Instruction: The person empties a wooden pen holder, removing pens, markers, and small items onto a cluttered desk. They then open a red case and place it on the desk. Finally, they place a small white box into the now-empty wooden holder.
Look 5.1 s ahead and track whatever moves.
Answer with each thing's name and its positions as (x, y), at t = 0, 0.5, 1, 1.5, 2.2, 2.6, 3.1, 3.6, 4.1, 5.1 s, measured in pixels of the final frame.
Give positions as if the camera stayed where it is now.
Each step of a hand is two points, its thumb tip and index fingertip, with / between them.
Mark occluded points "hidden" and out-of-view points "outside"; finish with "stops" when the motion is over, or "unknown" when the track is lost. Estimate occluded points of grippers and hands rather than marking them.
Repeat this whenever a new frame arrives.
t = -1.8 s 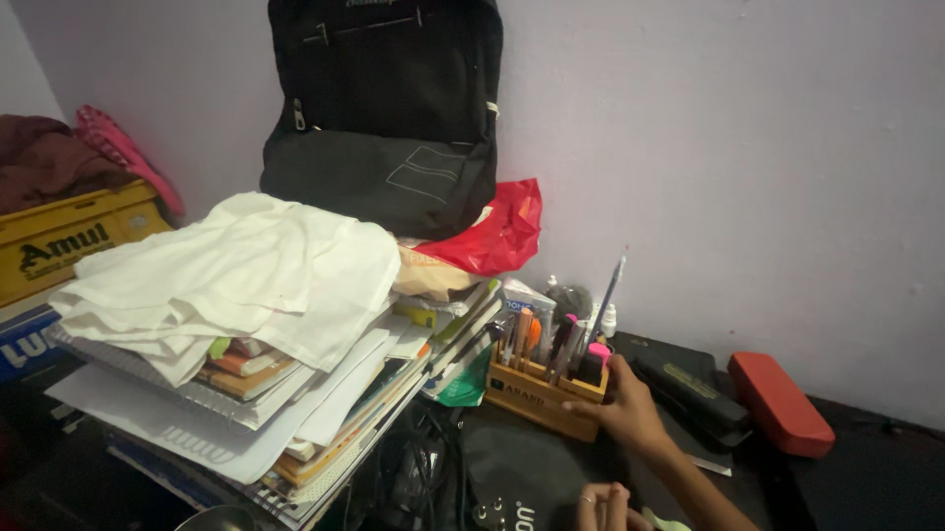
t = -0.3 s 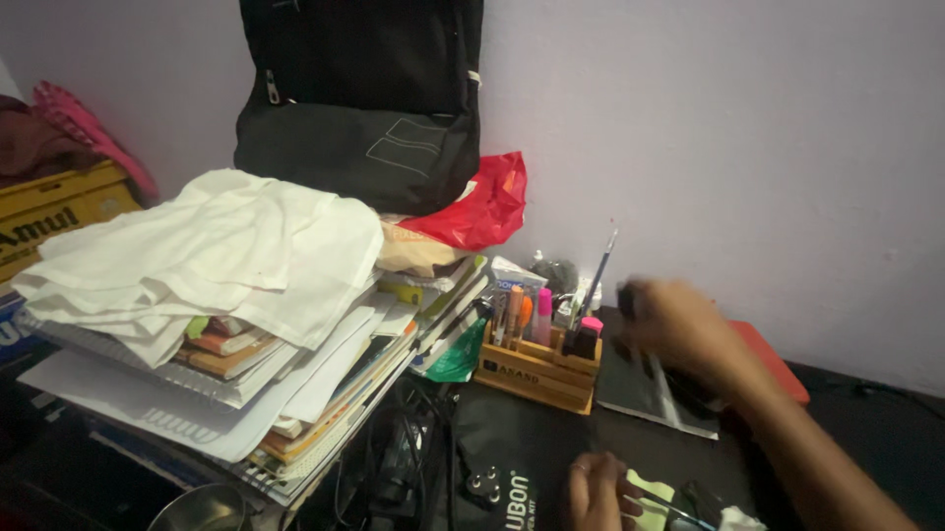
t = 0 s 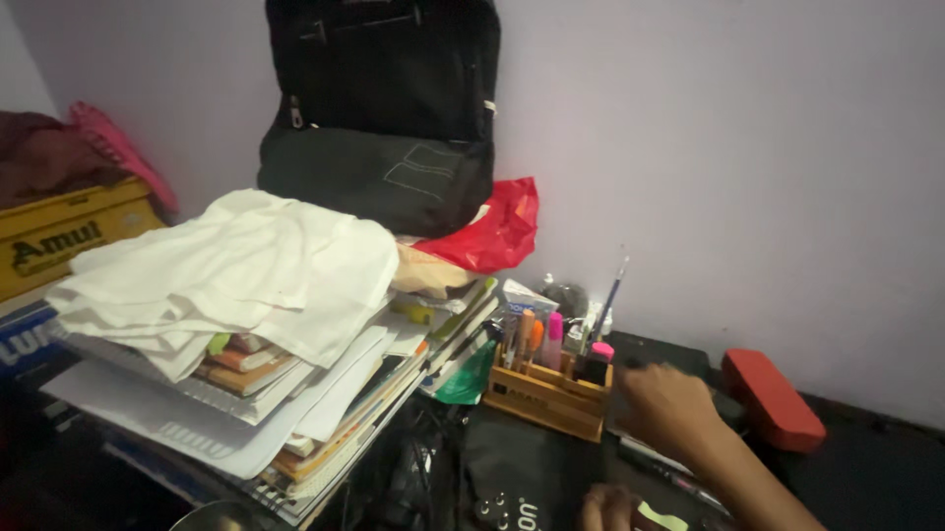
wooden pen holder: (548, 397) (548, 397) (548, 397) (548, 397) (548, 397) (548, 397) (548, 397) (548, 397) (548, 397) (570, 385)
white and black pens: (667, 469) (730, 481) stops
orange and peach pens: (527, 336) (514, 327) (537, 324) (543, 327) (545, 326) (534, 324) (561, 331) (585, 346) (680, 358) (732, 488)
left hand: (617, 469)/(616, 465) (627, 468)/(623, 463) (617, 462)/(610, 456) (565, 427)/(557, 417) (562, 419)/(567, 422) (559, 414)/(558, 410) (567, 405)/(564, 380) (570, 404)/(570, 384) (575, 408)/(568, 380) (594, 393)/(537, 346)
right hand: (625, 410)/(634, 398) (513, 316)/(518, 317) (531, 333)/(537, 326) (533, 338)/(543, 307) (537, 322)/(549, 315) (536, 321)/(545, 313) (548, 322)/(555, 317) (556, 325)/(566, 319) (639, 319)/(652, 321) (630, 355)/(645, 328)

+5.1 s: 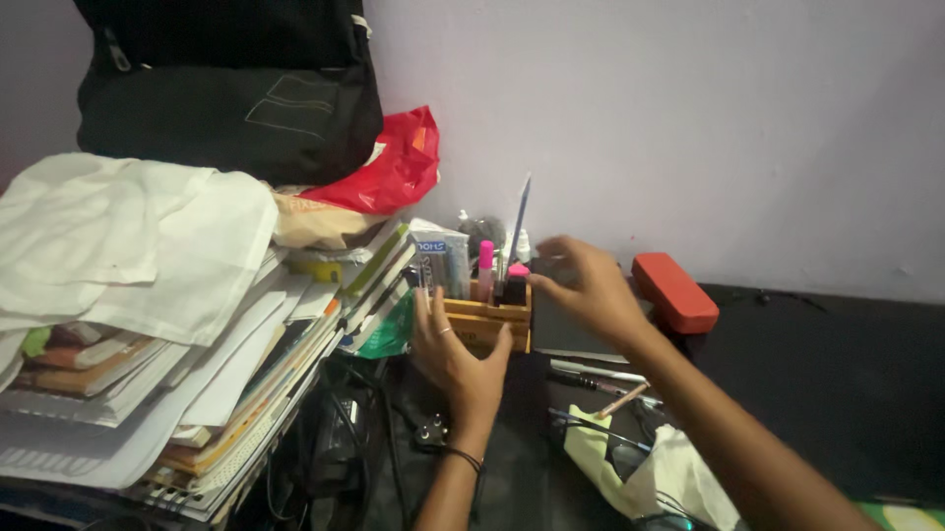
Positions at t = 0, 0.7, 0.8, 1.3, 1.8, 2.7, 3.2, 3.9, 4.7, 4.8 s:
wooden pen holder: (481, 323) (466, 323) (467, 325) (494, 316) (452, 325) (473, 319) stops
clear pen: (423, 285) (423, 285) (423, 285) (421, 275) (417, 260) (662, 414) stops
long blue paintbrush: (518, 229) (518, 229) (518, 229) (518, 229) (518, 229) (518, 229) (499, 220) (599, 247) (606, 313) (606, 323)
left hand: (502, 326)/(437, 289) (473, 319)/(399, 303) (474, 322)/(400, 303) (439, 289)/(412, 271) (466, 321)/(409, 288) (468, 325)/(413, 286) (464, 328)/(404, 295) (457, 324)/(402, 295) stops
right hand: (531, 280)/(542, 252) (481, 250)/(492, 223) (465, 249)/(475, 216) (398, 286)/(406, 250) (405, 220)/(418, 212) (583, 310)/(590, 303) (490, 262)/(500, 242) (572, 215)/(578, 215) (487, 257)/(498, 257) (490, 245)/(503, 248)

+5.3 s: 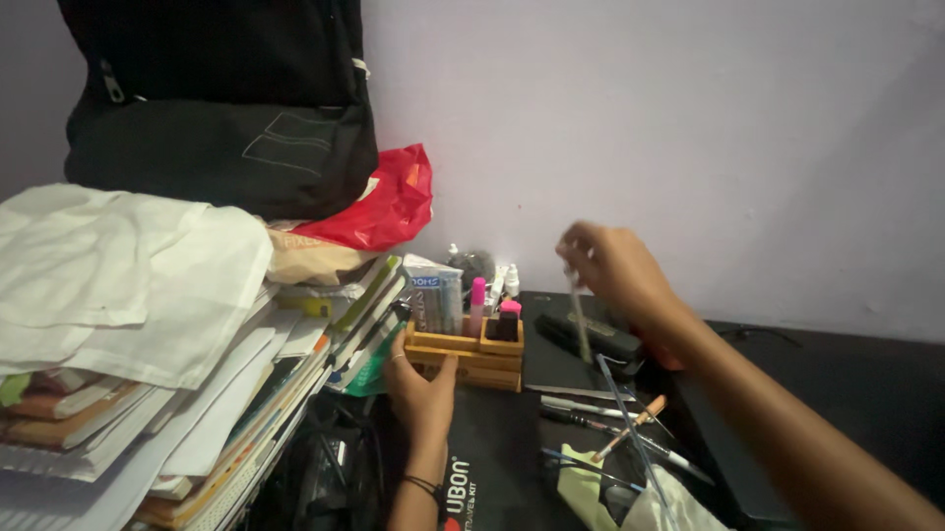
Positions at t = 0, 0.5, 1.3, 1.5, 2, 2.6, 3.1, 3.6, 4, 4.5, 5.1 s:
thin greenish pen: (579, 314) (607, 386) hidden hidden hidden hidden hidden hidden hidden hidden hidden
orange highlighter with black cap: (503, 327) (503, 327) (507, 327) (507, 322) (589, 335) (661, 438) stops
pink and black highlighter: (509, 311) (509, 311) (509, 311) (509, 311) (509, 311) (509, 311) (507, 318) (570, 315) (598, 432) (595, 439) (595, 439)
pink pen: (477, 305) (477, 305) (477, 305) (477, 305) (477, 305) (477, 305) (477, 305) (477, 305) (477, 305) (470, 301) (533, 305)
right hand: (560, 248)/(563, 248) (583, 352)/(589, 348) (523, 336)/(501, 309) (518, 323)/(497, 307) (604, 301)/(571, 291) (533, 318)/(532, 301) (505, 315)/(511, 301) (558, 263)/(558, 269) (579, 378)/(583, 375) (467, 301)/(469, 278) (551, 269)/(550, 269)

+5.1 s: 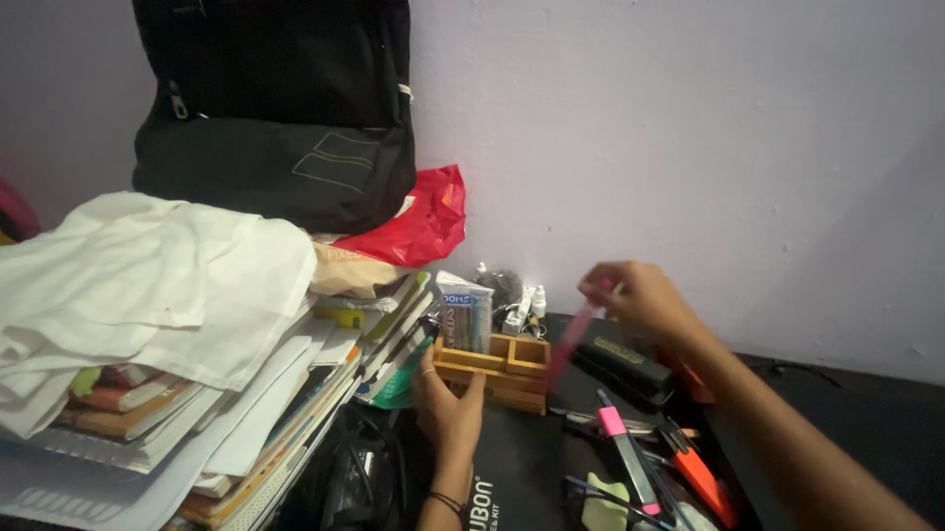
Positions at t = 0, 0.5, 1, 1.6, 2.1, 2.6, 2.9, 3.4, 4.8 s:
pink pen: (576, 330) (586, 437) stops
DOMS plastic pen packet: (465, 316) (465, 316) (458, 307) (500, 278) (636, 413) (646, 436) stops
left hand: (480, 373)/(431, 345) (480, 373)/(430, 345) (476, 372)/(426, 344) (478, 371)/(428, 344) (481, 371)/(430, 344) (474, 363)/(436, 354) (448, 347)/(437, 354) (441, 347)/(439, 357) (457, 352)/(442, 364)
right hand: (586, 292)/(584, 292) (595, 361)/(614, 362) (453, 313)/(483, 276) (510, 262)/(525, 247) (613, 391)/(602, 355) (527, 387)/(540, 340) (532, 411)/(540, 365) (533, 429)/(546, 371) (506, 400)/(535, 389)

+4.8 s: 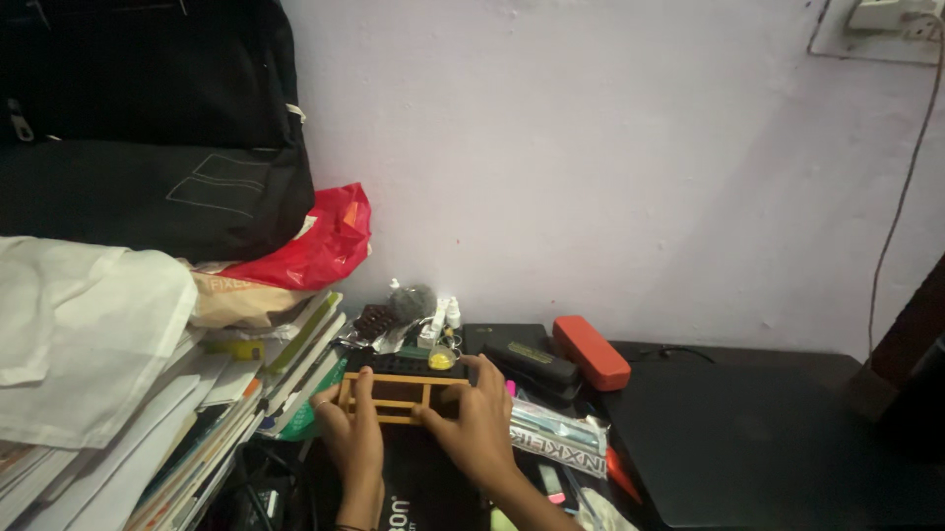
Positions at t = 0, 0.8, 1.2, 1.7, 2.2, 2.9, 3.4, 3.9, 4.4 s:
small yellow round trinket: (442, 358) (442, 358) (442, 358) (442, 358) (442, 358) (442, 358) (436, 361) (509, 409) (607, 474)
right hand: (416, 417)/(445, 402) (436, 402)/(444, 398) (442, 392)/(449, 397) (506, 378)/(512, 391) (561, 407)/(572, 411) (497, 366)/(509, 363) (429, 371)/(429, 339) (485, 368)/(496, 355) (570, 420)/(585, 417)

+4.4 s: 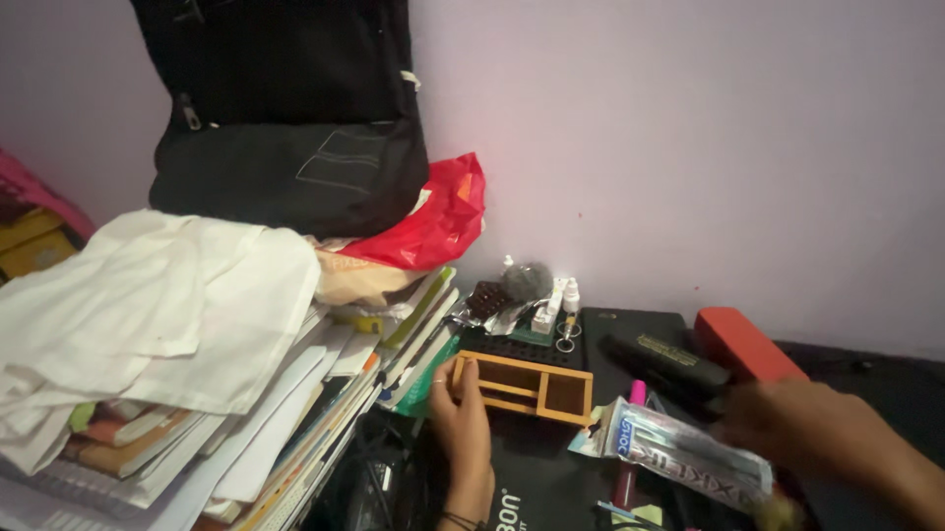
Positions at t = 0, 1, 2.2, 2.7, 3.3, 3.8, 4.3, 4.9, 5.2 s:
wooden pen holder: (523, 389) (518, 375) (521, 377) (517, 376) (518, 374) (521, 379) (519, 378) (522, 374) (524, 370)
bunch of small items with grey ball, foil packets and white box: (537, 295) (525, 288) (683, 390) (634, 409) stops
dark pill blister packs: (486, 301) (486, 301) (486, 301) (478, 310) (497, 323) (596, 343) (674, 373) (721, 378) (721, 378)
small blue and white box: hidden hidden (526, 293) (526, 293) (526, 293) (526, 293) (526, 293) (525, 298) (556, 321)
left hand: (468, 364)/(465, 357) (465, 365)/(442, 352) (472, 368)/(455, 354) (474, 368)/(452, 353) (473, 367)/(454, 351) (477, 372)/(459, 355) (476, 371)/(460, 355) (482, 368)/(465, 349) (483, 367)/(464, 346)
right hand: (723, 437)/(744, 436) (523, 347)/(523, 271) (673, 401)/(679, 399) (488, 327)/(476, 288) (510, 351)/(502, 316) (618, 371)/(598, 355) (652, 363)/(648, 368) (528, 320)/(522, 288) (557, 334)/(565, 320)

